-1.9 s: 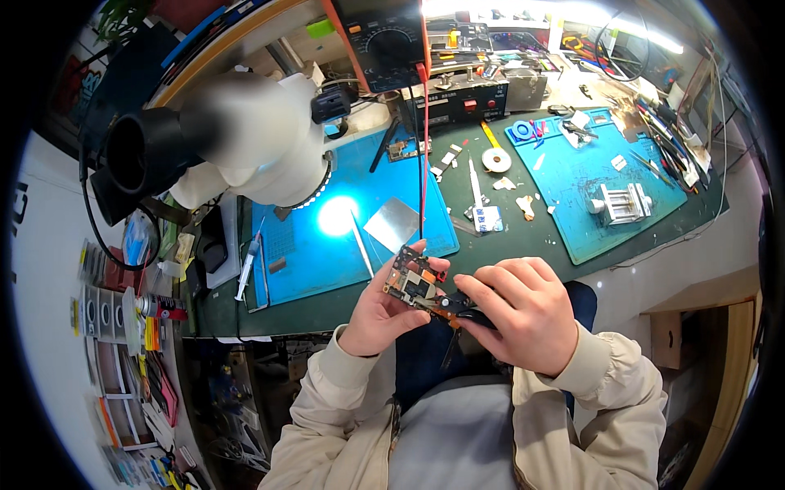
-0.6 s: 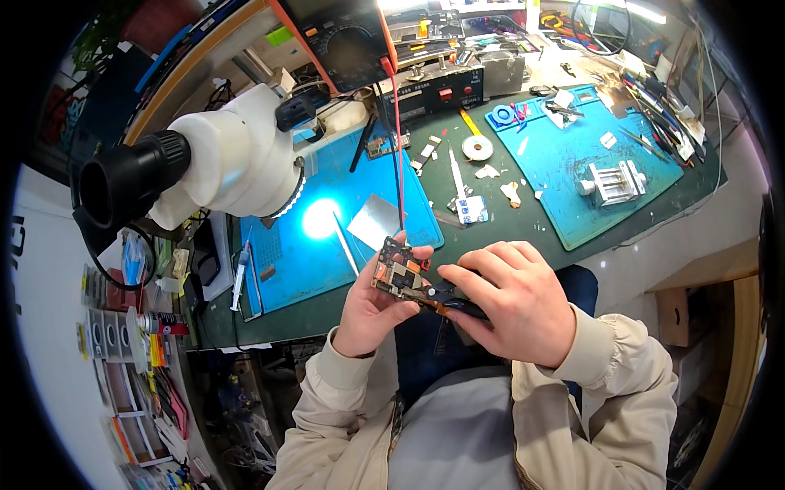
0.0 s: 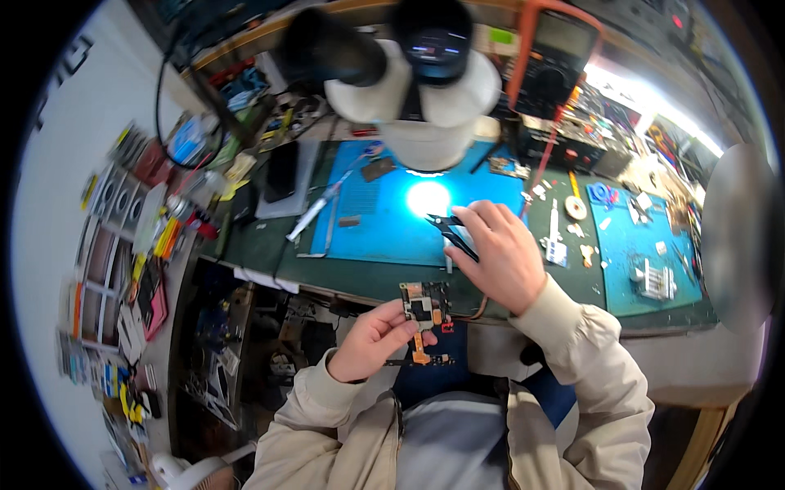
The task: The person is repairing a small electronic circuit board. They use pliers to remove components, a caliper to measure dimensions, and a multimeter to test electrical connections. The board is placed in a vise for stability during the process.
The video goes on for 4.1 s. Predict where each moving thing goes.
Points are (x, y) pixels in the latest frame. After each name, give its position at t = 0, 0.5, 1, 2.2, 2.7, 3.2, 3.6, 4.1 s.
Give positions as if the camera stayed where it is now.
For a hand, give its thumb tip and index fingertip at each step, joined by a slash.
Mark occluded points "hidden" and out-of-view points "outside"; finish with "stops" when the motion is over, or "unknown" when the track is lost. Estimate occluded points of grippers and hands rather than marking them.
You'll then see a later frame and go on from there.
phone circuit board: (426, 314) (362, 385) (307, 401) (272, 424) (311, 405) (357, 402) (353, 402) (350, 404)
black flush cutters: (455, 233) (422, 212) stops
yellow-handled scissors: hidden hidden hidden (249, 342) (376, 390) (420, 387) (415, 390) (412, 393)
left hand: (416, 328)/(434, 305) (361, 391)/(367, 378) (301, 414)/(297, 389) (263, 426)/(263, 413) (301, 402)/(303, 378) (360, 417)/(343, 365) (360, 420)/(338, 368) (356, 422)/(338, 367)
right hand: (457, 253)/(461, 218) (355, 370)/(348, 359) (314, 391)/(317, 389) (249, 365)/(250, 344) (394, 392)/(361, 378) (440, 390)/(416, 375) (434, 395)/(411, 380) (431, 397)/(409, 383)

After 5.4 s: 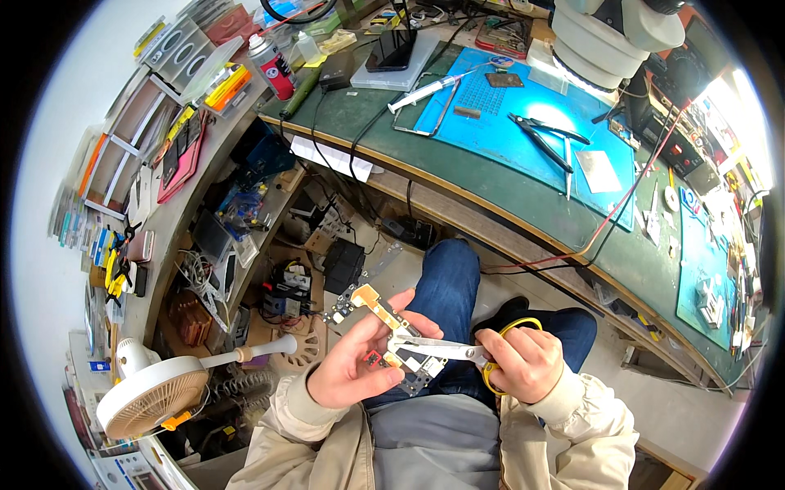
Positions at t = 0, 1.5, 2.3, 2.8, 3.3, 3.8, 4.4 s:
yellow-handled scissors: (473, 353) (472, 347) (469, 353) (470, 354) (484, 331) (492, 331) (483, 347)
left hand: (403, 377)/(409, 289) (393, 382)/(413, 292) (401, 394)/(424, 302) (401, 394)/(424, 304) (395, 396)/(408, 309) (398, 383)/(406, 290) (415, 381)/(413, 297)
right hand: (496, 354)/(486, 340) (491, 351)/(482, 333) (488, 355)/(478, 337) (486, 355)/(478, 339) (475, 346)/(485, 320) (493, 343)/(494, 315) (503, 352)/(492, 324)

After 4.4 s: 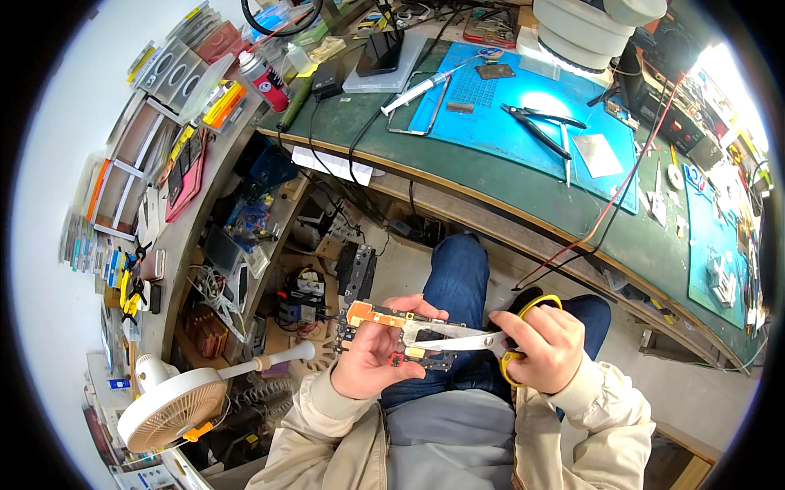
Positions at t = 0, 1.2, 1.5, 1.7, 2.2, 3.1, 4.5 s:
left hand: (425, 379)/(419, 296) (418, 393)/(420, 301) (411, 377)/(409, 293) (412, 374)/(411, 294) (418, 372)/(413, 295) (418, 376)/(414, 293) (420, 361)/(417, 290)
right hand: (514, 345)/(500, 318) (516, 341)/(501, 317) (524, 336)/(514, 309) (524, 336)/(511, 310) (518, 330)/(511, 307) (515, 328)/(513, 319) (514, 326)/(511, 319)

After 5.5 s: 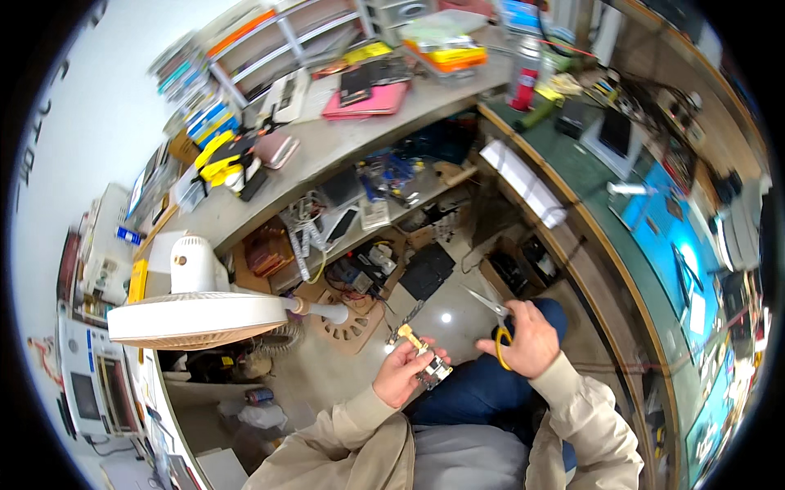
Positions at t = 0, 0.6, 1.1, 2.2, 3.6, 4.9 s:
phone circuit board: (427, 358) (387, 366) (390, 349) (702, 432) (719, 393) (699, 395)
left hand: (429, 356)/(433, 340) (388, 362)/(391, 351) (395, 349)/(397, 336) (704, 419)/(721, 414) (722, 380)/(725, 340) (701, 395)/(701, 387)
right hand: (483, 343)/(508, 308) (342, 228)/(349, 204) (364, 224)/(364, 215) (705, 441)/(709, 431) (720, 412)/(721, 402) (703, 436)/(707, 429)

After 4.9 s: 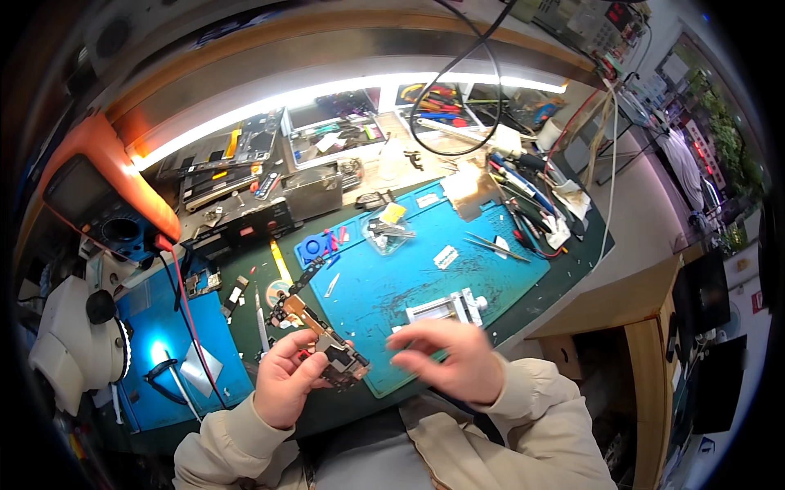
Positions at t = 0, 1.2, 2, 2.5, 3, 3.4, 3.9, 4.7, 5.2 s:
phone circuit board: (329, 349) (326, 343) (347, 383) (355, 385) (203, 473) outside (213, 459) (242, 432) (248, 430)
black flush cutters: (163, 377) (163, 377) (163, 377) (163, 377) (163, 377) (161, 360) (258, 472) (284, 436) (283, 437)
dark-handled pliers: hidden hidden (329, 350) (482, 244) (501, 248) stops
left hand: (322, 358)/(325, 331) (331, 362)/(326, 316) (333, 389)/(353, 346) (357, 415)/(371, 348) outside/(183, 444) outside/(165, 479) (238, 478)/(189, 433) (271, 450)/(223, 400) (272, 454)/(228, 390)
right hand: (403, 358)/(401, 337) (476, 310)/(479, 279) (344, 362)/(318, 343) (467, 260)/(475, 235) (244, 414)/(213, 391) (179, 373)/(165, 357) (290, 474)/(243, 448) (312, 439)/(284, 416) (312, 431)/(285, 415)

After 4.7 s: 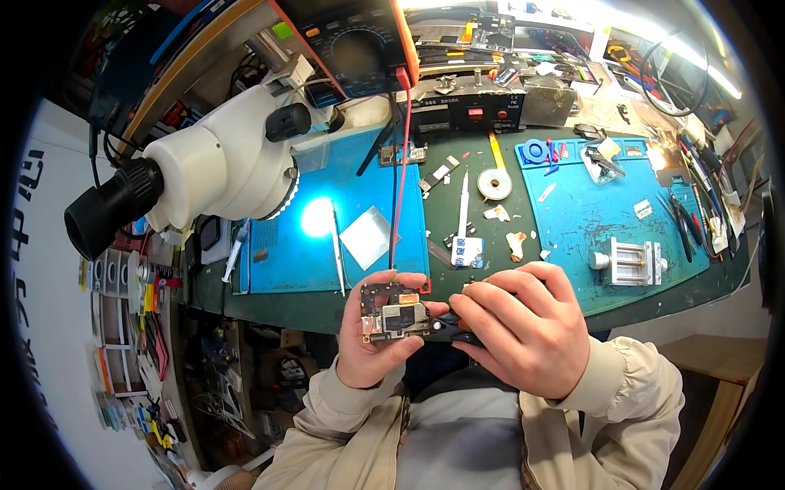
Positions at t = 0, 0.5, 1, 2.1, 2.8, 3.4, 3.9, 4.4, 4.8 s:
phone circuit board: (397, 314) (405, 313) (413, 314) (385, 312) (404, 309) (384, 302) (396, 300) (402, 306) (388, 299)
left hand: (420, 344)/(392, 271) (419, 348)/(402, 262) (426, 351)/(415, 265) (418, 345)/(365, 262) (422, 353)/(400, 254) (422, 324)/(360, 250) (418, 338)/(385, 242) (423, 343)/(394, 246) (426, 328)/(368, 244)
right hand: (475, 343)/(469, 303) (482, 333)/(470, 302) (492, 332)/(477, 306) (482, 339)/(476, 313) (490, 343)/(486, 316) (484, 329)/(479, 302) (472, 344)/(479, 306) (472, 348)/(483, 311) (472, 330)/(481, 304)

